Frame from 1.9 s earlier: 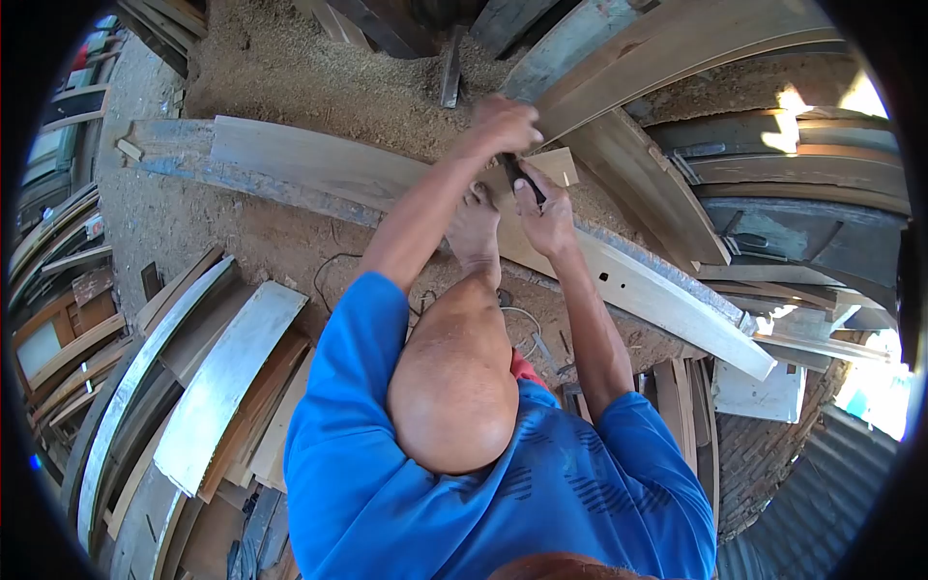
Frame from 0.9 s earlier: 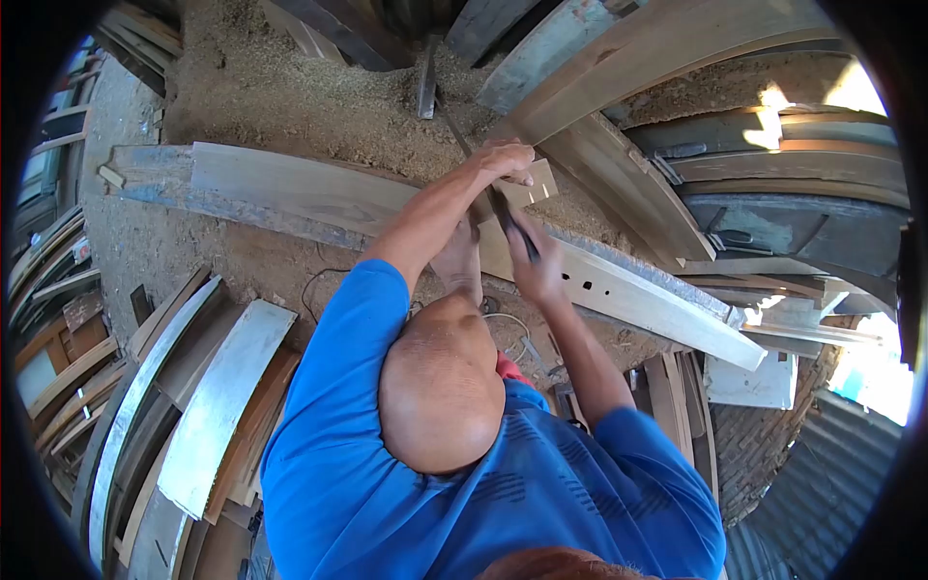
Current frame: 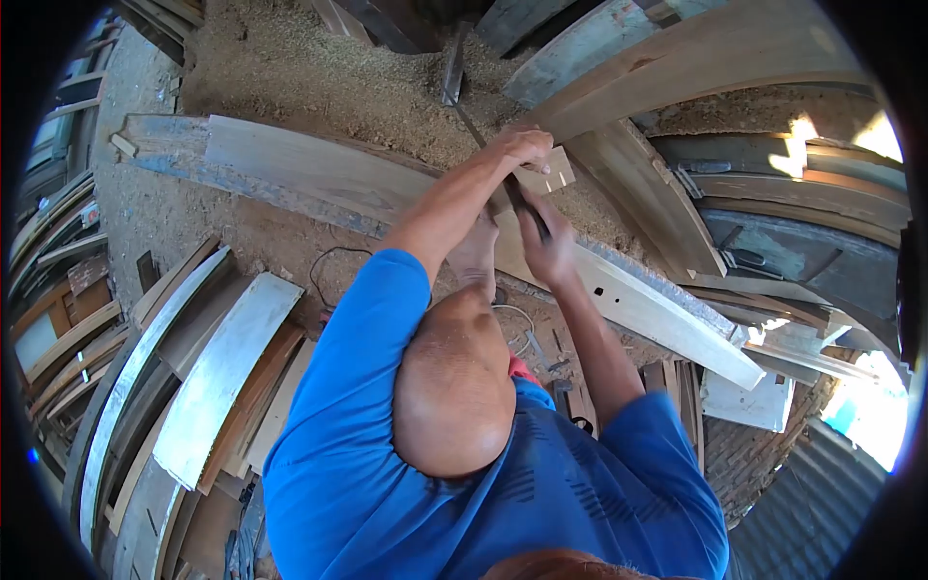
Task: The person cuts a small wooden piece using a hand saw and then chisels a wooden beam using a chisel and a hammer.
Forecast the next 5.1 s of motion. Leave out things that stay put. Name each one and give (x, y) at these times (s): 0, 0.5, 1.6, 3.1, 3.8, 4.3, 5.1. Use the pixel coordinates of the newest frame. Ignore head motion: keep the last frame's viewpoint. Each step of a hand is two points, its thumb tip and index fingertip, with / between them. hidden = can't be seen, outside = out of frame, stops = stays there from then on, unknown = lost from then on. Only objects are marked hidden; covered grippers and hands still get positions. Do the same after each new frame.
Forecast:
hand saw with black handle: (502, 171) (516, 200) (540, 246) (559, 296) (549, 269) (561, 294) (518, 189)
right hand: (526, 215)/(527, 195) (551, 264)/(553, 243) (569, 304)/(571, 284) (589, 365)/(591, 342) (575, 333)/(577, 311) (589, 361)/(594, 337) (532, 228)/(533, 210)

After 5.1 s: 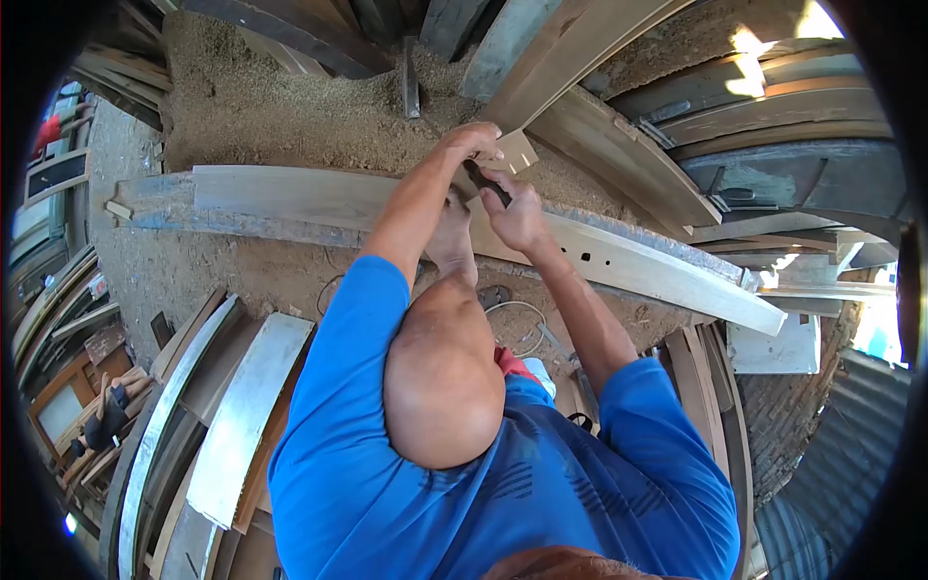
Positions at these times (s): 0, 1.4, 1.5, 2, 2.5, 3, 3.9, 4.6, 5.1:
hand saw with black handle: (467, 165) (535, 262) (517, 237) (517, 237) (515, 233) (502, 216) (506, 211) (707, 394) (600, 389)
small wooden block: (512, 154) (506, 159) (506, 159) (506, 160) (506, 160) (507, 158) (517, 153) (472, 156) (557, 171)
left hand: (497, 164)/(492, 147) (501, 161)/(496, 138) (501, 161)/(495, 140) (502, 159)/(496, 142) (502, 161)/(496, 145) (502, 158)/(495, 142) (512, 152)/(503, 136) (464, 172)/(457, 166) (538, 182)/(524, 150)
right hand: (488, 198)/(487, 182) (575, 322)/(572, 294) (551, 287)/(549, 261) (552, 289)/(551, 261) (553, 285)/(552, 258) (540, 259)/(540, 233) (551, 265)/(547, 242) (690, 442)/(711, 437) (625, 414)/(634, 409)

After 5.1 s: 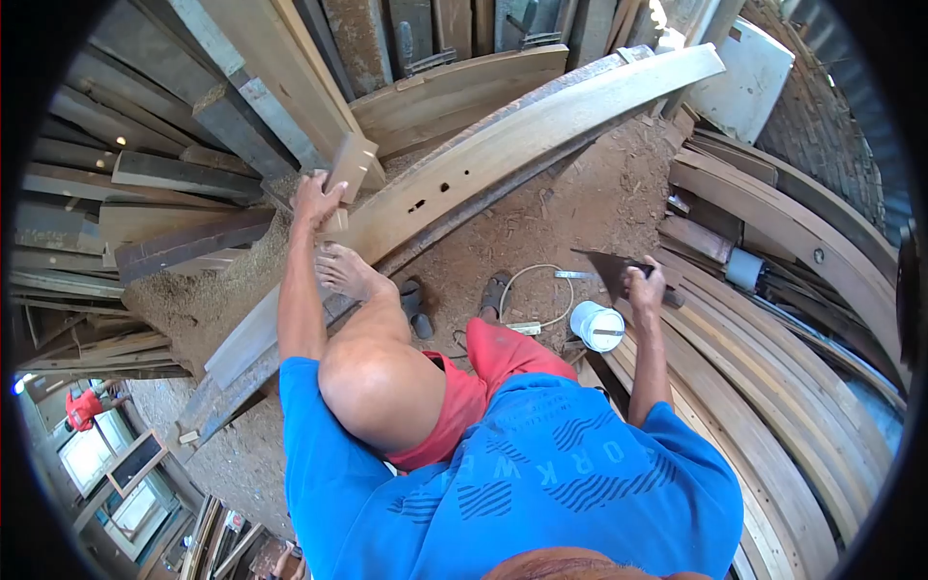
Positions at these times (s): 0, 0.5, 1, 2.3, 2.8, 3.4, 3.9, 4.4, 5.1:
hand saw with black handle: (615, 271) (588, 280) (634, 303) (684, 283) stops
small wooden block: (349, 167) (395, 195) (393, 198) (375, 188) (401, 186) (543, 213) (580, 220) (581, 221) (606, 205)
small wooden block: (335, 222) (335, 222) (335, 222) (335, 222) (335, 222) (446, 233) (485, 199) (476, 192) (474, 203)
left hand: (340, 187)/(321, 180) (389, 209)/(385, 206) (384, 209)/(384, 205) (377, 196)/(375, 202) (402, 201)/(399, 202) (448, 203)/(446, 199) (490, 166)/(493, 161) (482, 165)/(493, 169) (483, 174)/(488, 167)
right hand: (631, 267)/(643, 255) (614, 291)/(623, 288) (658, 314)/(664, 316) (685, 280)/(696, 279) (539, 187)/(535, 181) (562, 208)/(557, 205) (596, 221)/(592, 222) (595, 228)/(596, 225) (620, 223)/(611, 217)

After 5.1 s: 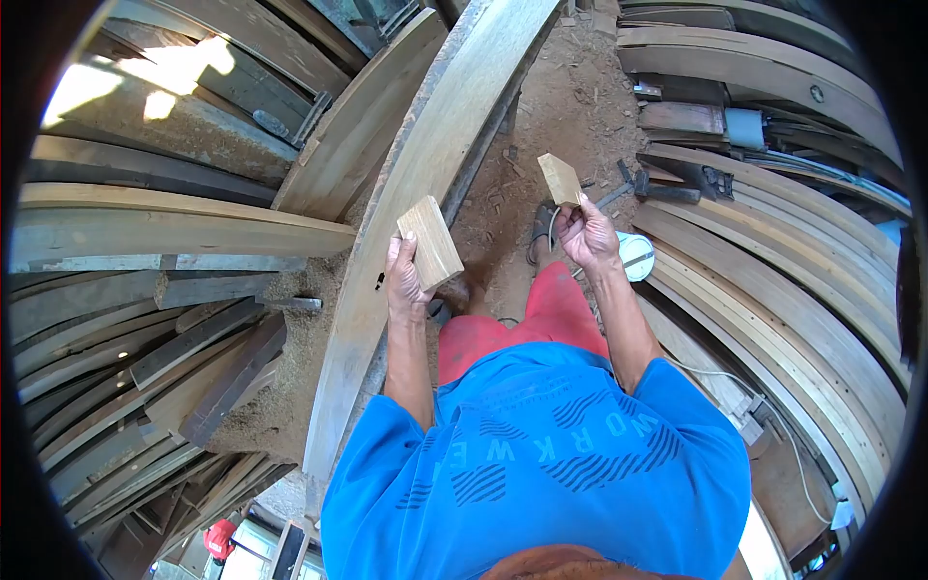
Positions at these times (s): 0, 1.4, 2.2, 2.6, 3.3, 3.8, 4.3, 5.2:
small wooden block: (560, 180) (435, 235) (406, 280) (410, 225) (413, 205) (416, 195) (348, 249) (349, 289)
long pale wooden beam with mortise holes: (380, 261) (363, 305) (363, 298) (372, 311) (365, 287) (410, 309) (364, 300) (359, 304)
left hand: (410, 235)/(414, 218) (390, 332)/(334, 298) (359, 339)/(330, 320) (370, 347)/(349, 339) (377, 334)/(328, 295) (401, 338)/(382, 314) (363, 356)/(349, 325) (359, 312)/(345, 310)
right hand: (585, 192)/(572, 190) (444, 229)/(447, 218) (408, 271)/(405, 258) (419, 211)/(413, 203) (422, 193)/(421, 187) (427, 185)/(426, 180) (363, 245)/(358, 224) (359, 269)/(344, 249)

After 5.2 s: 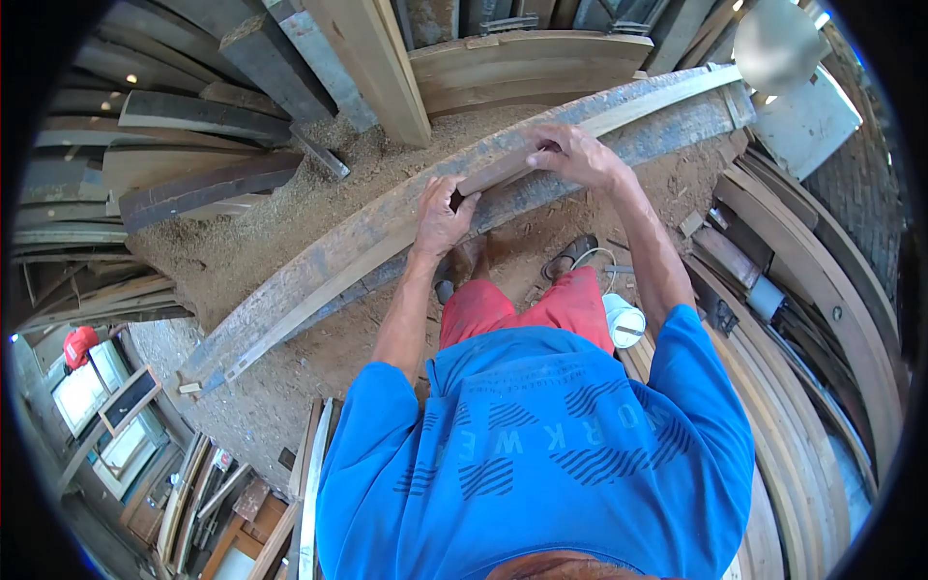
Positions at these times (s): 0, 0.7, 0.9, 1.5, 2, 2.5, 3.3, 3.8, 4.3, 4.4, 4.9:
long pale wooden beam with mortise holes: (476, 190) (486, 189) (490, 188) (490, 190) (471, 197) (500, 189) (502, 187) (494, 187) (488, 192) stops
left hand: (478, 197)/(466, 184) (481, 195)/(469, 178) (482, 195)/(470, 179) (479, 195)/(472, 179) (453, 206)/(454, 176) (483, 196)/(469, 179) (484, 193)/(473, 183) (480, 195)/(471, 181) stops
right hand: (532, 162)/(524, 136) (539, 154)/(529, 146) (541, 150)/(531, 143) (525, 151)/(528, 150) (527, 142)/(527, 145) (569, 119)/(559, 123) (572, 129)/(564, 130) (553, 146)/(541, 146) (567, 177)/(564, 167) (562, 172)/(561, 157) (597, 219)/(591, 209)

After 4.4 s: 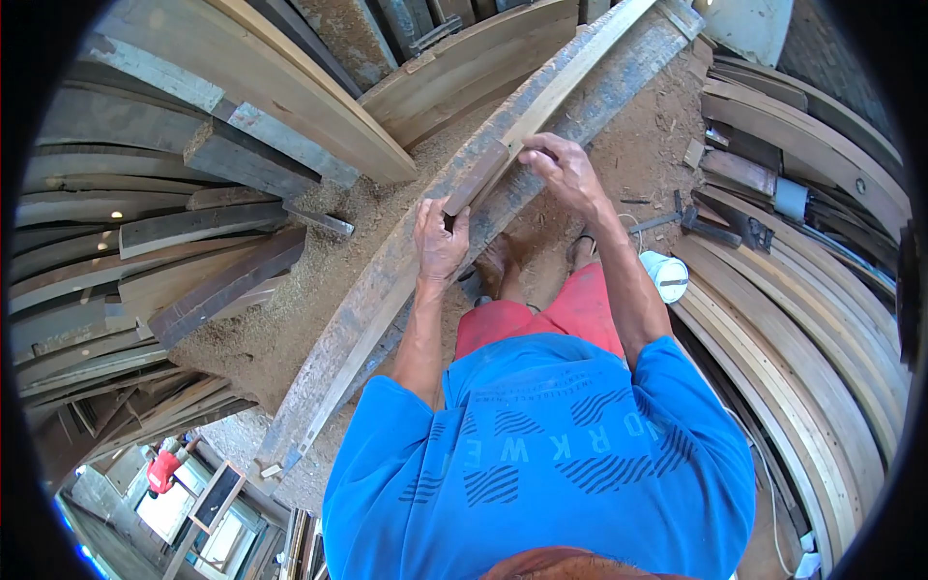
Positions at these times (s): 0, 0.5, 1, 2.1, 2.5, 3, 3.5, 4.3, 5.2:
small wooden block: (477, 178) (473, 177) (472, 178) (454, 182) (441, 186) (394, 200) (400, 206) (469, 181) (476, 178)
long pale wooden beam with mortise holes: (476, 203) (476, 205) (476, 204) (484, 188) (485, 161) (407, 148) (428, 194) (481, 194) (477, 204)
dark heavy hammer: (708, 229) (708, 229) (708, 229) (708, 229) (708, 229) (711, 230) (687, 227) (709, 119) (541, 124)
left hand: (466, 211)/(453, 199) (464, 210)/(451, 202) (465, 211)/(452, 201) (457, 211)/(443, 207) (461, 209)/(431, 197) (422, 225)/(397, 216) (424, 229)/(413, 227) (469, 209)/(455, 199) (466, 210)/(457, 197)
right hand: (533, 157)/(528, 143) (590, 188)/(582, 180) (576, 167)/(568, 158) (626, 252)/(623, 253) (701, 264)/(708, 264) (729, 239)/(738, 247) (686, 234)/(685, 240) (710, 212)/(699, 193) (565, 161)/(572, 147)

